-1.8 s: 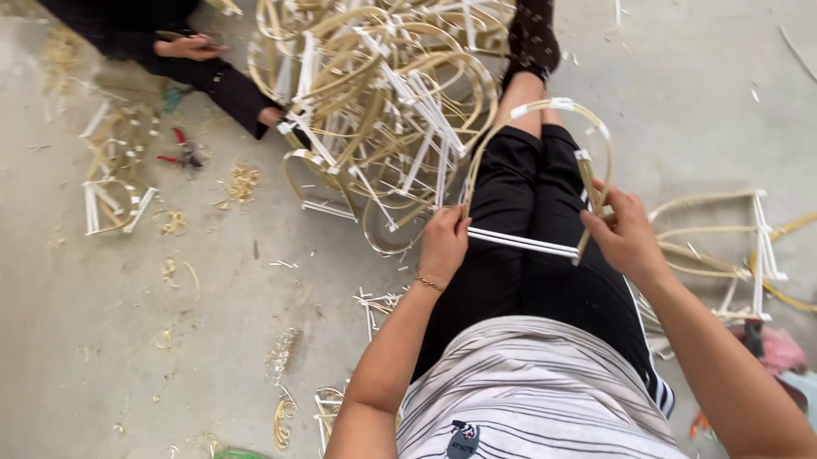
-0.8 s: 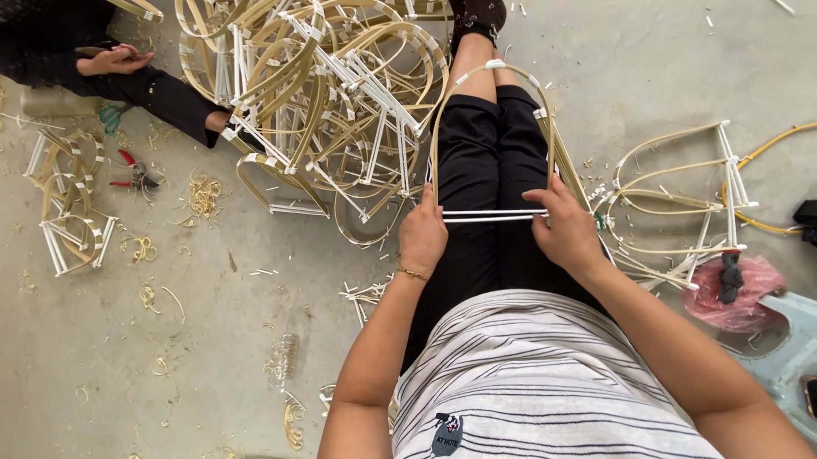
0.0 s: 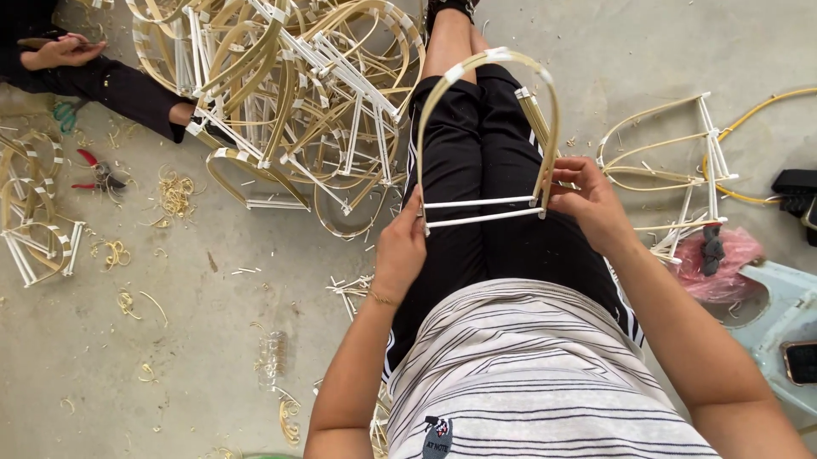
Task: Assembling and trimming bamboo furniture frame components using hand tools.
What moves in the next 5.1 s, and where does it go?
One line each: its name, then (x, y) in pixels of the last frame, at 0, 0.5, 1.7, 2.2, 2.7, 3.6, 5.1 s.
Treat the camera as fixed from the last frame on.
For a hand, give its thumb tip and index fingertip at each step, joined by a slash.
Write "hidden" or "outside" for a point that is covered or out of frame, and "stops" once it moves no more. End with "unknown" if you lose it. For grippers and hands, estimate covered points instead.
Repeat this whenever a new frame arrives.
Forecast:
U-shaped bamboo frame with white crossbars: (486, 140) (569, 151) (252, 152) (162, 212) stops
U-shaped bamboo frame with white crossbars: (657, 175) (657, 175) (657, 175) (657, 175) (657, 175) (655, 109) (475, 211)
left hand: (420, 220)/(419, 185) (485, 246)/(492, 206) (254, 255)/(262, 240) (313, 198)/(312, 192) (462, 214)/(443, 172) (455, 173)/(469, 171) (389, 188)/(402, 181)
right hand: (556, 198)/(553, 167) (582, 198)/(580, 167) (572, 183)/(553, 172) (585, 187)/(571, 182) (613, 202)/(631, 192) (594, 213)/(590, 191) (548, 258)/(543, 209)

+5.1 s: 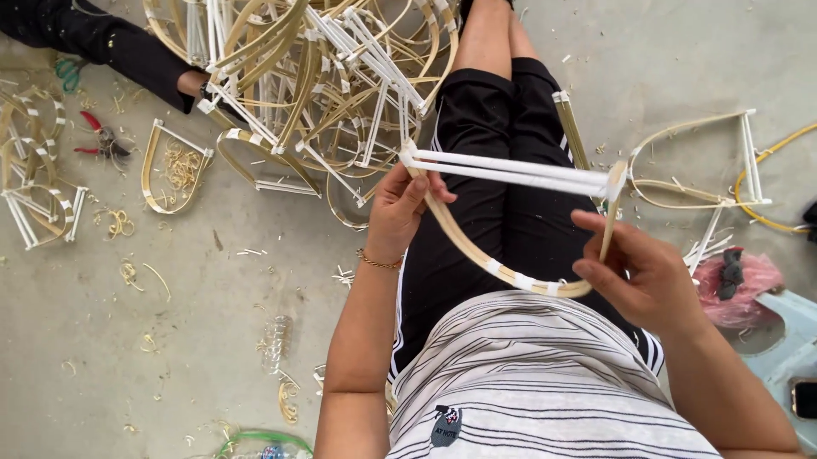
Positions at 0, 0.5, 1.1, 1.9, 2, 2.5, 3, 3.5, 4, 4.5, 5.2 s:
U-shaped bamboo frame with white crossbars: (513, 214) (486, 278) (477, 288) (495, 275) (513, 270) (545, 250) (447, 220) (410, 219) (491, 321) (473, 351) (435, 323)
red-handled pruning shears: hidden hidden hidden hidden hidden (620, 326) (620, 326) (620, 319) (698, 314) (571, 259) (562, 223)
left hand: (420, 178)/(434, 172) (550, 273)/(543, 276) (558, 301)/(549, 295) (559, 291)/(552, 270) (559, 305)/(559, 255) (518, 241)/(522, 199) (411, 139)/(417, 132) (478, 182)/(487, 193) (529, 219)/(548, 205) (497, 235)/(509, 231) (481, 225)/(495, 213)
right hand: (580, 268)/(581, 216) (579, 284)/(570, 306) (564, 298)/(574, 320) (627, 234)/(610, 262) (661, 235)/(643, 248) (615, 304)/(631, 290) (600, 355)/(604, 327) (598, 342)/(626, 300) (690, 336)/(673, 335) (583, 327)/(557, 246) (559, 270)/(562, 253)

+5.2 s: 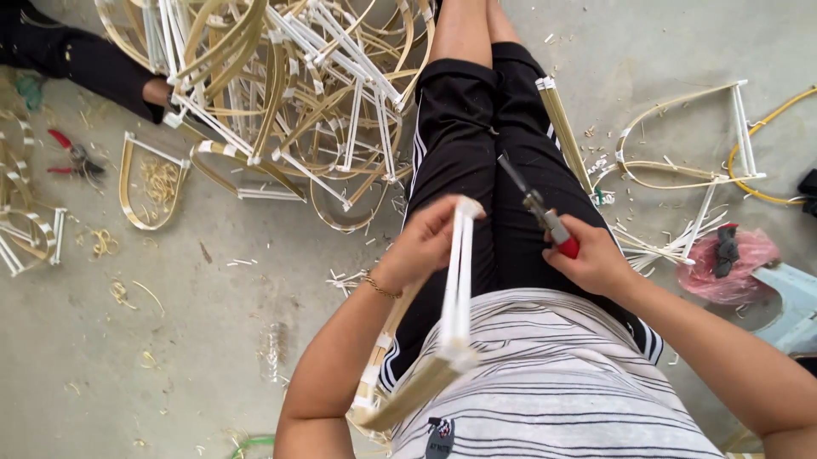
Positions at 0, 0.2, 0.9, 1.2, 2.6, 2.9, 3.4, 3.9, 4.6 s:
U-shaped bamboo frame with white crossbars: (419, 325) (470, 209) (528, 235) (533, 244) (461, 229) (462, 262) (485, 291) (433, 319) (535, 284)
red-handled pruning shears: (543, 214) (587, 190) (604, 157) (607, 162) (609, 216) hidden hidden hidden (592, 225)
left hand: (460, 220)/(474, 206) (409, 122)/(420, 105) (463, 302)/(466, 261) (464, 312)/(472, 277) (497, 184)/(502, 172) (529, 264)/(520, 255) (517, 310)/(504, 307) (519, 332)/(503, 319) (484, 276)/(482, 224)
right hand: (544, 257)/(547, 239) (549, 240)/(546, 217) (553, 210)/(554, 192) (556, 219)/(554, 201) (604, 219)/(622, 197) (584, 214)/(569, 221) (547, 244)/(539, 242) (529, 311)/(528, 319) (587, 257)/(618, 243)

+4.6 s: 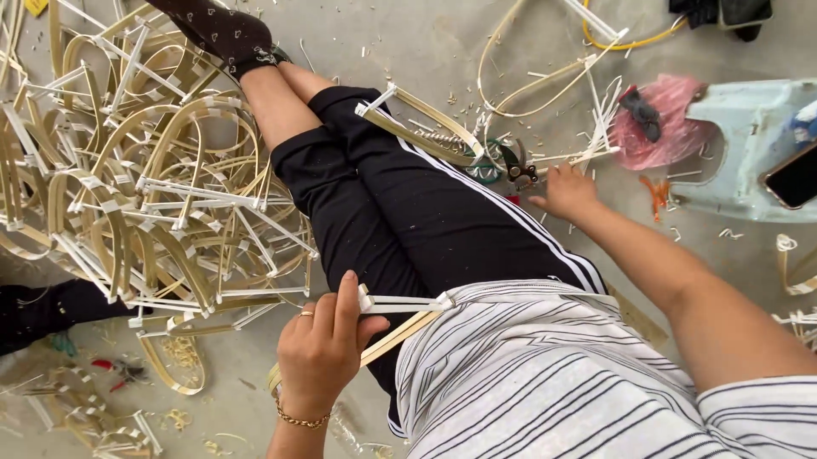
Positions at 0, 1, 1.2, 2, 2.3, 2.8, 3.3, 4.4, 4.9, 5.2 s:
U-shaped bamboo frame with white crossbars: (364, 329) (318, 400) (346, 403) (370, 395) (357, 377) (92, 199) (70, 200) stops
U-shaped bamboo frame with white crossbars: (546, 51) (546, 51) (546, 51) (546, 51) (546, 51) (546, 51) (537, 142) (462, 55) (404, 82) (378, 101)
red-handled pruning shears: (516, 170) (471, 197) (472, 199) (426, 259) (423, 235) (552, 135) hidden (514, 145) stops
left hand: (381, 312)/(349, 272) (345, 278)/(353, 256) (353, 273)/(362, 247) (365, 274)/(374, 269) (364, 267)/(371, 258) (126, 265)/(113, 267) (353, 246)/(357, 235) (250, 194)/(240, 195) (294, 201)/(308, 191) (315, 207)/(332, 190)
right hand: (528, 200)/(547, 170) (510, 241)/(485, 176) (499, 241)/(497, 217) (472, 286)/(412, 238) (462, 264)/(431, 230) (542, 175)/(561, 147) (447, 142)/(450, 138) (558, 76)/(546, 108) (506, 101)/(498, 131) (482, 119)/(474, 143)

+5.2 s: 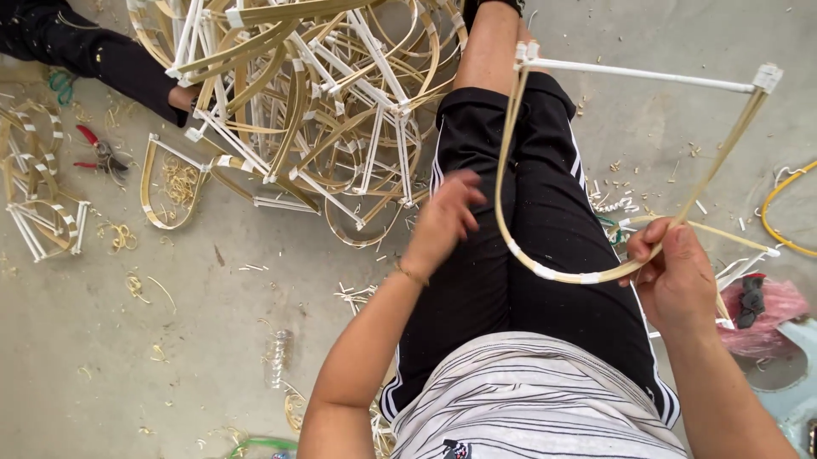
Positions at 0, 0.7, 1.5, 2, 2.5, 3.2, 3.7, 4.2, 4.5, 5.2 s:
U-shaped bamboo frame with white crossbars: (625, 156) (634, 187) (589, 185) stops
U-shaped bamboo frame with white crossbars: (351, 83) (349, 66) (249, 39) (450, 260) (373, 254) (703, 301) (558, 209) (608, 214) (613, 213) (597, 249)
U-shaped bamboo frame with white crossbars: hidden hidden (364, 147) (415, 192) (417, 204) stops
knife with dark wrapped handle and red end: (749, 300) (749, 300) (749, 300) (749, 300) (749, 300) (749, 300) (745, 282) (759, 296) (756, 290) (746, 269)
left hand: (458, 187)/(475, 181) (393, 84)/(387, 80) (314, 38)/(327, 70) (454, 252)/(432, 246) (408, 217)/(381, 218) (508, 279)/(523, 264) (512, 281)/(526, 270) (526, 288)/(539, 266) (538, 277)/(545, 254) (516, 300)/(531, 276)
right hand: (680, 229)/(651, 241) (639, 234)/(652, 211) (609, 223)/(604, 209) (504, 225)/(489, 176) (496, 230)/(514, 146) (620, 218)/(581, 207) (730, 289)/(741, 284) (764, 302)/(764, 290) (552, 257)/(559, 223) (608, 189)/(610, 179)

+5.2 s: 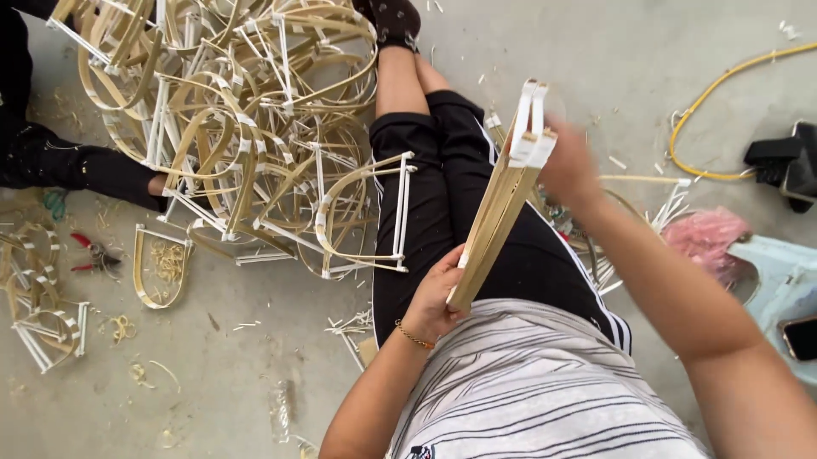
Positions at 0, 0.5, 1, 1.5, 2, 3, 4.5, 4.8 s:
U-shaped bamboo frame with white crossbars: (506, 191) (542, 211) (511, 126) (486, 223) (518, 206) (474, 181) (501, 189) (439, 252)
knife with dark wrapped handle and red end: (662, 179) (622, 153) (494, 254) (483, 233) (472, 212) hidden (562, 252) hidden
left hand: (470, 268)/(480, 243) (467, 262)/(475, 234) (399, 236)/(401, 206) (462, 240)/(469, 213) (459, 249)/(462, 226) (456, 264)/(462, 233) (427, 216)/(419, 196) (415, 213)/(415, 185)
right hand: (517, 142)/(518, 134) (652, 121)/(626, 102) (496, 222)/(482, 221) (484, 230)/(480, 204) (464, 211)/(480, 165) (474, 151)/(494, 127) (574, 232)/(566, 220) (540, 293)/(545, 258)

